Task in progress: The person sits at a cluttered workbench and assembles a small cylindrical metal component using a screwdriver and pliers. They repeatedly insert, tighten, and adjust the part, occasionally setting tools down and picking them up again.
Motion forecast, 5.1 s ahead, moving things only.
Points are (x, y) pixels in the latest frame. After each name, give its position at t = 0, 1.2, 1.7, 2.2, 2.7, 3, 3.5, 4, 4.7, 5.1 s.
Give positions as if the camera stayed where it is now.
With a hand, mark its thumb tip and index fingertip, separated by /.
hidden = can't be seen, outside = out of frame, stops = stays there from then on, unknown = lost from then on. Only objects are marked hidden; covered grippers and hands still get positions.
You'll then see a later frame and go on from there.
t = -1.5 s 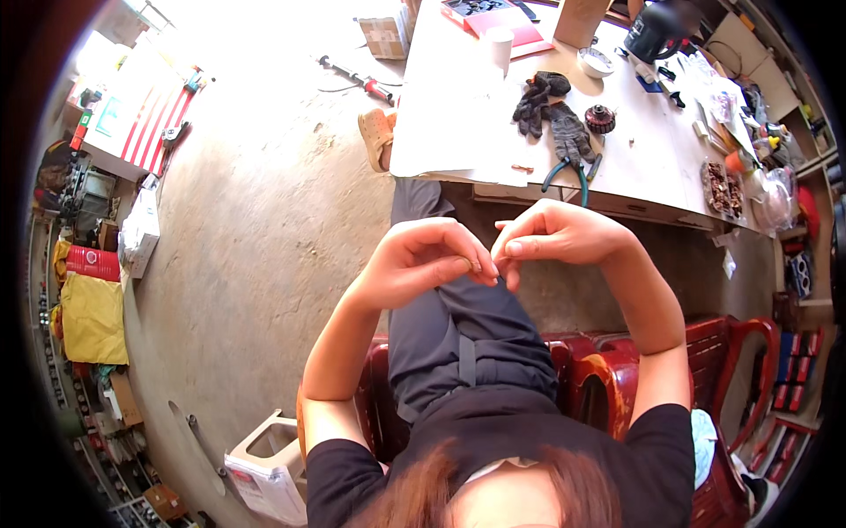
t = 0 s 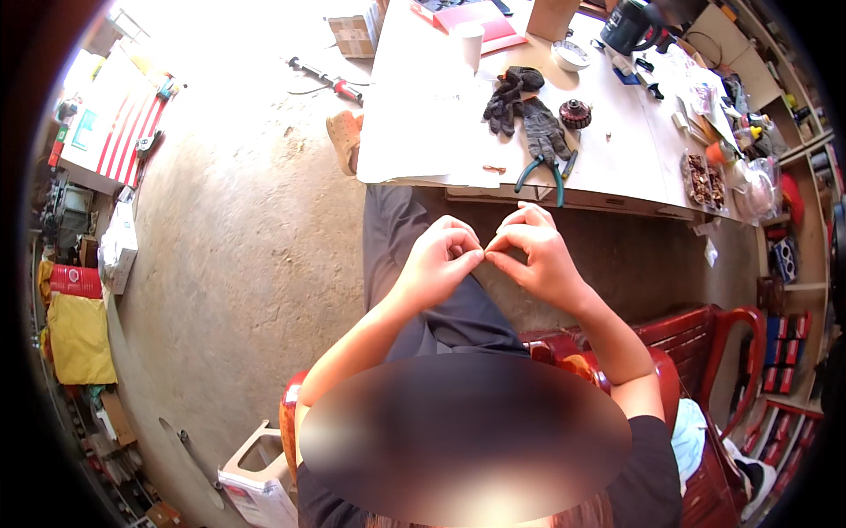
small copper wire bundle: (485, 252) (537, 196) (520, 204) (522, 200) (519, 250) (500, 235) (505, 255) (503, 253) (472, 241) (474, 262)
left hand: (482, 255)/(477, 258) (528, 200)/(527, 196) (506, 217)/(505, 197) (502, 215)/(502, 201) (493, 245)/(496, 238) (481, 235)/(485, 231) (483, 247)/(484, 242) (480, 253)/(485, 245) (456, 239)/(458, 234) (457, 256)/(460, 252)
right hand: (494, 258)/(497, 250) (544, 203)/(544, 203) (525, 214)/(533, 216) (521, 221)/(530, 221) (515, 242)/(515, 238) (510, 234)/(515, 228) (512, 222)/(519, 220) (508, 229)/(516, 228) (490, 247)/(498, 242) (487, 245)/(495, 239)

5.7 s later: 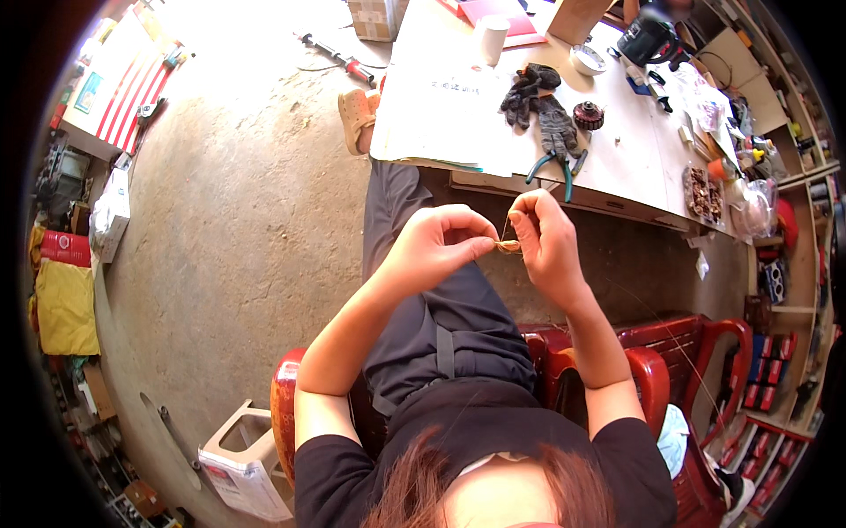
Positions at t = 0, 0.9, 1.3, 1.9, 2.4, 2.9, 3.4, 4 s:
small copper wire bundle: (509, 246) (495, 226) (497, 210) (508, 214) (510, 208) (522, 248) (498, 206) (510, 216)
left hand: (489, 244)/(490, 239) (479, 227)/(478, 223) (477, 218)/(477, 211) (487, 222)/(488, 215) (497, 218)/(493, 211) (507, 248)/(504, 242) (479, 212)/(484, 209) (490, 222)/(488, 215)
right hand: (514, 216)/(521, 214) (506, 221)/(513, 214) (501, 239)/(509, 237) (517, 238)/(521, 234) (514, 233)/(518, 231) (514, 223)/(512, 224) (513, 233)/(520, 233) (554, 222)/(517, 196)

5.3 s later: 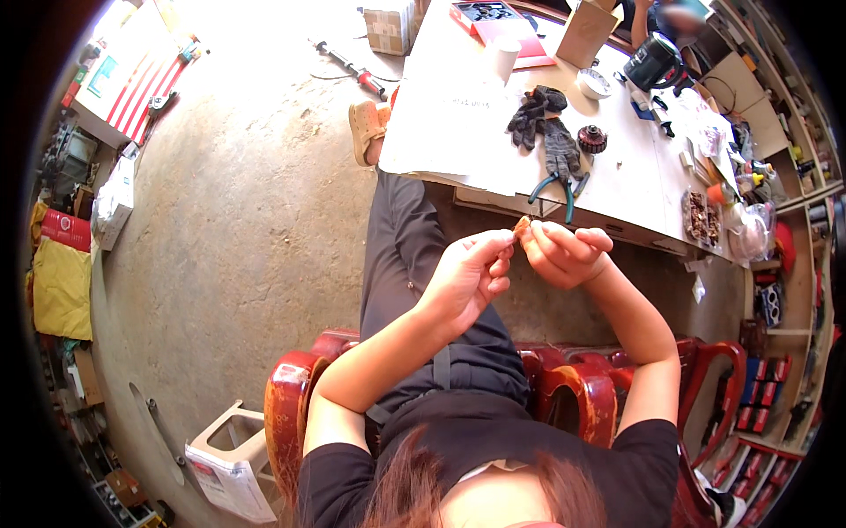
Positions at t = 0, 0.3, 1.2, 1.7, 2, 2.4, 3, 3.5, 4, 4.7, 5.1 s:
small copper wire bundle: (521, 228) (500, 216) (498, 233) (502, 232) (505, 228) (508, 237) (495, 234) (505, 226) (506, 226) (510, 242) (497, 220)
left hand: (504, 238)/(509, 238) (487, 227)/(493, 230) (492, 256)/(495, 233) (487, 237)/(492, 215) (482, 235)/(487, 219) (492, 244)/(493, 232) (481, 241)/(486, 232) (489, 238)/(490, 232) (489, 232)/(494, 230) (492, 245)/(492, 244) (480, 227)/(481, 224)
right hand: (527, 237)/(527, 239) (540, 223)/(536, 219) (520, 228)/(509, 227) (512, 229)/(501, 229) (506, 244)/(497, 236) (511, 235)/(506, 234) (508, 239)/(511, 232) (509, 242)/(513, 233) (510, 247)/(511, 239) (516, 210)/(520, 205) (504, 246)/(508, 242)

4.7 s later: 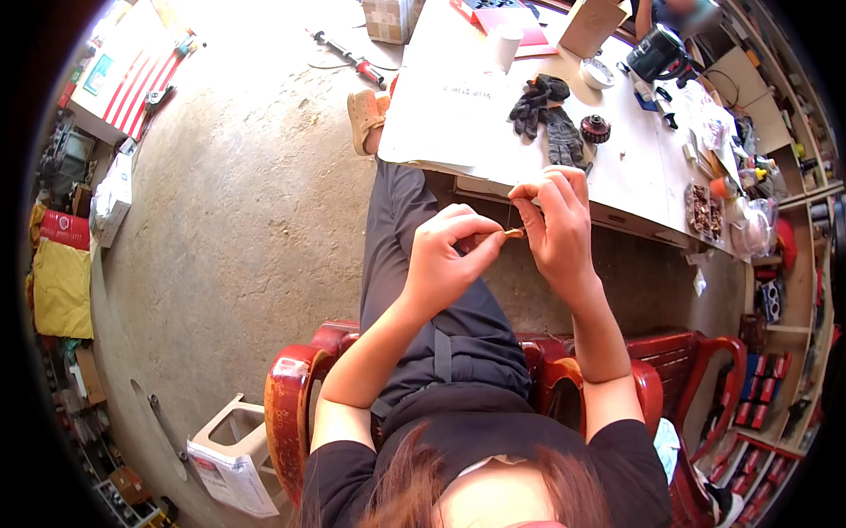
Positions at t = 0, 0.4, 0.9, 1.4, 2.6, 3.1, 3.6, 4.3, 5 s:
small copper wire bundle: (514, 234) (501, 211) (502, 233) (513, 246) (517, 256) (509, 246) (495, 220) (503, 255) (478, 212)
left hand: (496, 237)/(496, 235) (483, 218)/(484, 215) (492, 235)/(492, 230) (494, 241)/(493, 238) (498, 253)/(498, 253) (492, 248)/(492, 247) (479, 224)/(479, 225) (485, 246)/(483, 247) (464, 221)/(464, 226)
right hand: (520, 201)/(526, 196) (508, 238)/(513, 234) (507, 233)/(511, 226) (521, 205)/(529, 202) (518, 209)/(523, 208) (514, 220)/(519, 219) (505, 240)/(509, 240) (508, 217)/(512, 215) (500, 240)/(505, 238)

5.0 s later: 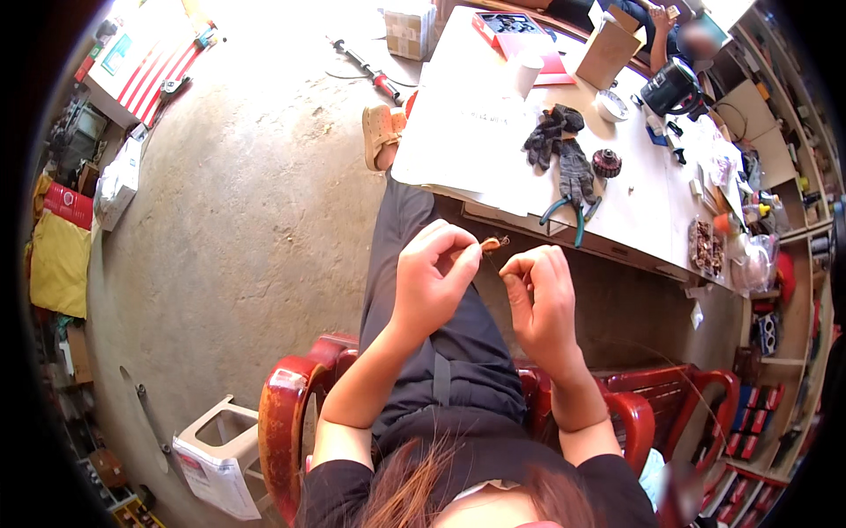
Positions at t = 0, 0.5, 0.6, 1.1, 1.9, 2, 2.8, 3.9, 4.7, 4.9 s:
small copper wire bundle: (490, 244) (482, 253) (484, 291) (500, 314) (479, 242) (474, 239) (483, 276) (444, 268) (530, 197) (525, 190)
left hand: (476, 252)/(475, 257) (471, 254)/(474, 262) (481, 284)/(480, 290) (488, 295)/(483, 299) (478, 244)/(478, 243) (478, 244)/(477, 242) (502, 282)/(503, 248) (471, 253)/(468, 270) (414, 298)/(409, 293) (414, 297)/(411, 293)
right hand: (510, 274)/(515, 272) (506, 268)/(514, 267) (512, 264)/(518, 262) (516, 263)/(522, 261) (511, 274)/(517, 270) (514, 271)/(520, 265) (513, 255)/(512, 250) (485, 270)/(488, 262) (543, 201)/(542, 203) (557, 194)/(549, 196)

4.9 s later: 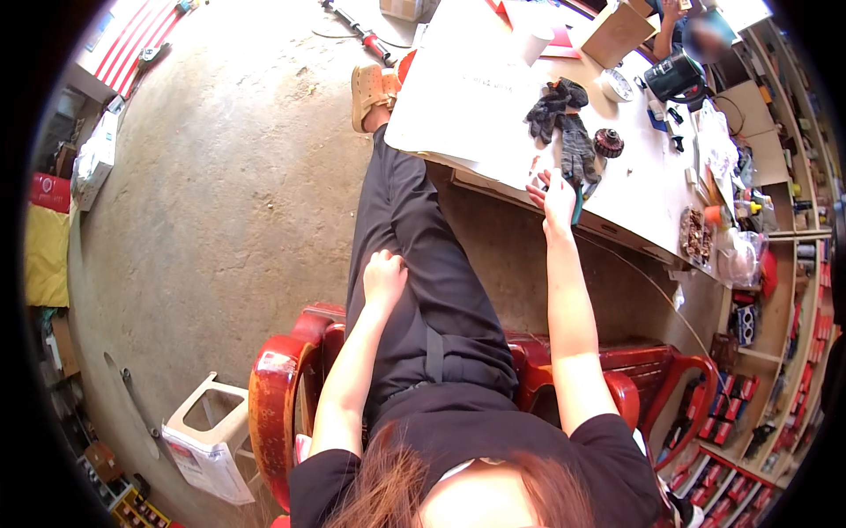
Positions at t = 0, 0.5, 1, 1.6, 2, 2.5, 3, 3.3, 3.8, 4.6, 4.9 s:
small cylindrical metal rotor: hidden (441, 259) (467, 302) (474, 307) (470, 315) (476, 310) (479, 313) (479, 313) (469, 309) (471, 311) (470, 302)
left hand: (402, 268)/(400, 264) (434, 269)/(431, 246) (462, 313)/(461, 286) (469, 318)/(464, 293) (465, 319)/(467, 301) (463, 314)/(469, 297) (465, 319)/(470, 301) (466, 322)/(469, 301) (457, 317)/(464, 293) (460, 315)/(475, 297) (457, 307)/(466, 292)
right hand: (556, 169)/(546, 170) (481, 257)/(482, 231) (471, 310)/(476, 288) (474, 314)/(467, 299) (478, 309)/(483, 288) (480, 305)/(490, 297) (498, 297)/(498, 301) (502, 298)/(503, 306) (482, 301)/(487, 296) (497, 294)/(506, 298) (472, 314)/(480, 292)

